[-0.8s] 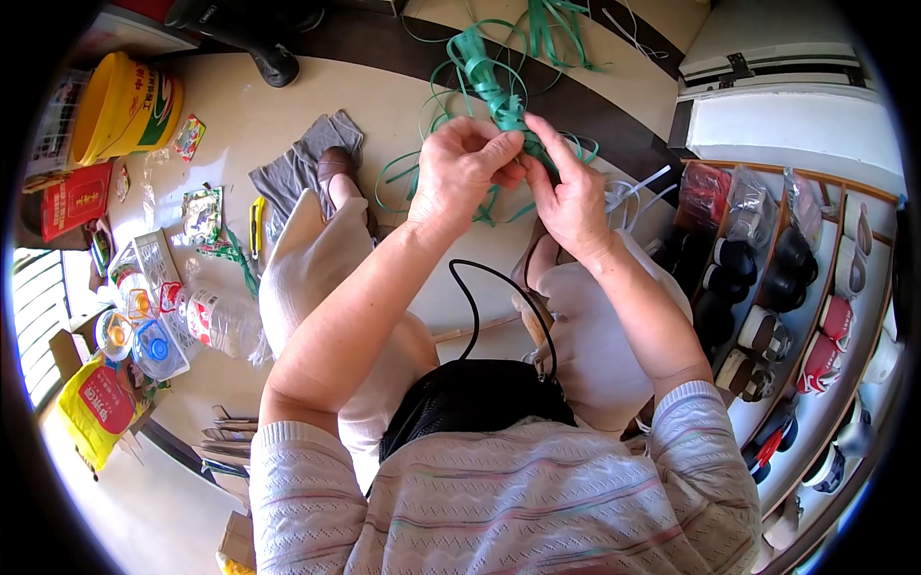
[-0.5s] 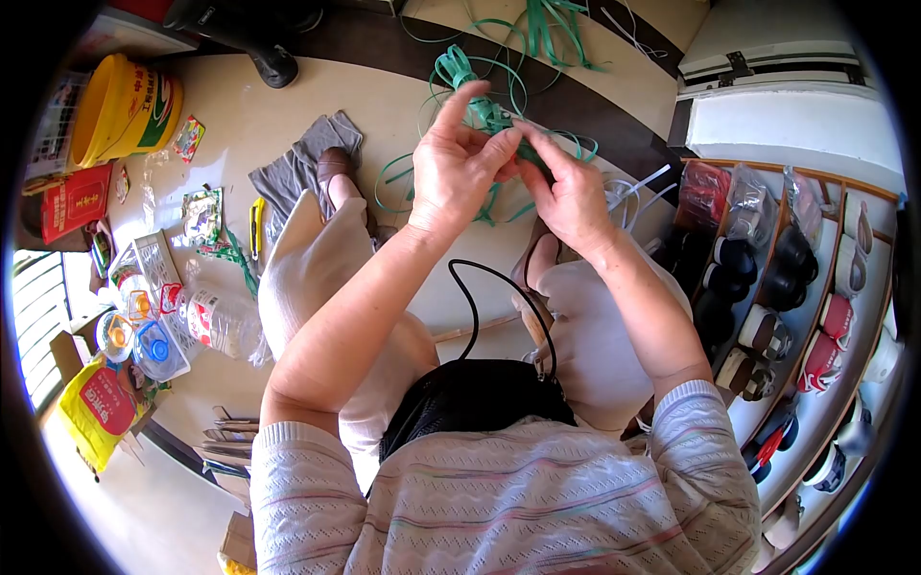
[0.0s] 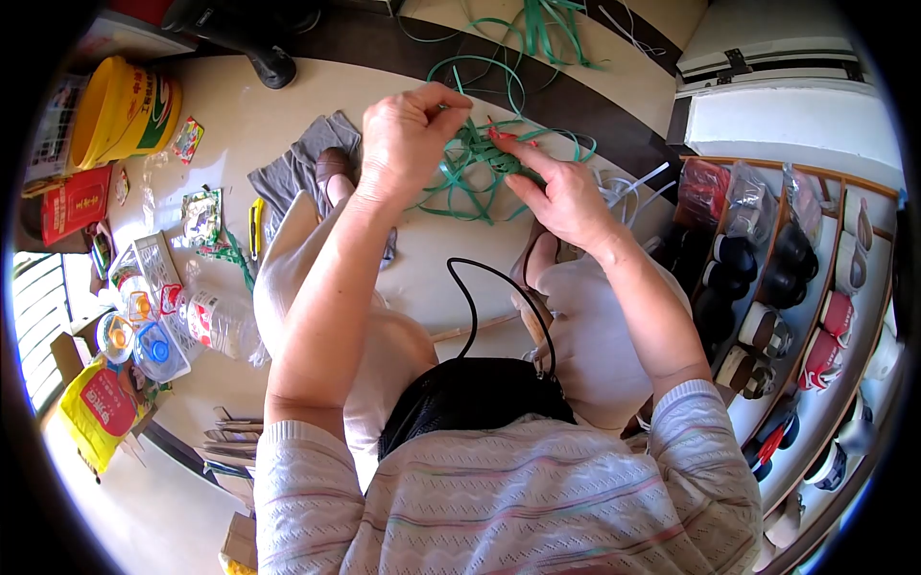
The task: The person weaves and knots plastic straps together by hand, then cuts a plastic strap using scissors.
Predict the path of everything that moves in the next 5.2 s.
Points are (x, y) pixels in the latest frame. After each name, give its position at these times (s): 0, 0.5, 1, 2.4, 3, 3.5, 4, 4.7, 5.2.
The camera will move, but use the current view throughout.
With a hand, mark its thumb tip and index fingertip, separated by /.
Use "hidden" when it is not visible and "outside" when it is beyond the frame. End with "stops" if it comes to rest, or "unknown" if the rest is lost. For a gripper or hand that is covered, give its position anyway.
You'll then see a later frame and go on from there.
knotted green plastic strap bundle: (482, 148) (457, 188) (473, 144) (241, 265) stops
long green plastic strap: (455, 187) (455, 187) (455, 187) (440, 160) (511, 60) (607, 254) (509, 1) (497, 117) (491, 90)
left hand: (458, 110)/(461, 103) (399, 62)/(400, 57) (478, 129)/(467, 132) (478, 302)/(483, 289) (514, 162)/(501, 89) (552, 348)/(560, 328) (364, 59)/(350, 56) (441, 64)/(476, 56) (456, 53)/(467, 78)
right hand: (513, 180)/(503, 145) (501, 215)/(480, 191) (499, 192)/(482, 173) (434, 189)/(436, 188) outside unknown

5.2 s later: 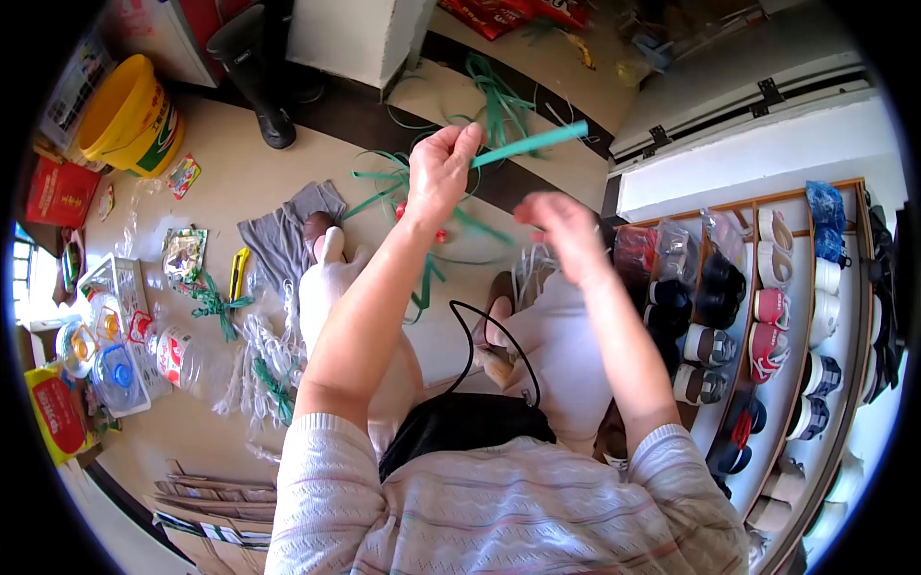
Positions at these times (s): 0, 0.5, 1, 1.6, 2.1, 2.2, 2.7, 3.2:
long green plastic strap: (489, 155) (552, 195) (509, 183) (436, 183) (440, 171) (434, 170) (442, 163) (444, 162)
red-handled scissors: (741, 428) (741, 428) (741, 428) (745, 421) (582, 345) (540, 339) (525, 320) (524, 319)
left hand: (475, 129)/(475, 146) (540, 170)/(532, 163) (541, 214)/(539, 223) (484, 226)/(490, 220) (500, 225)/(497, 224) (494, 224)/(491, 224) (498, 230)/(496, 228) (495, 233)/(495, 233)
right hand: (541, 198)/(528, 202) (600, 222)/(584, 218) (648, 310)/(643, 302) (742, 415)/(753, 405) (580, 341)/(566, 333) (537, 335)/(522, 327) (517, 311)/(508, 304) (514, 312)/(508, 304)

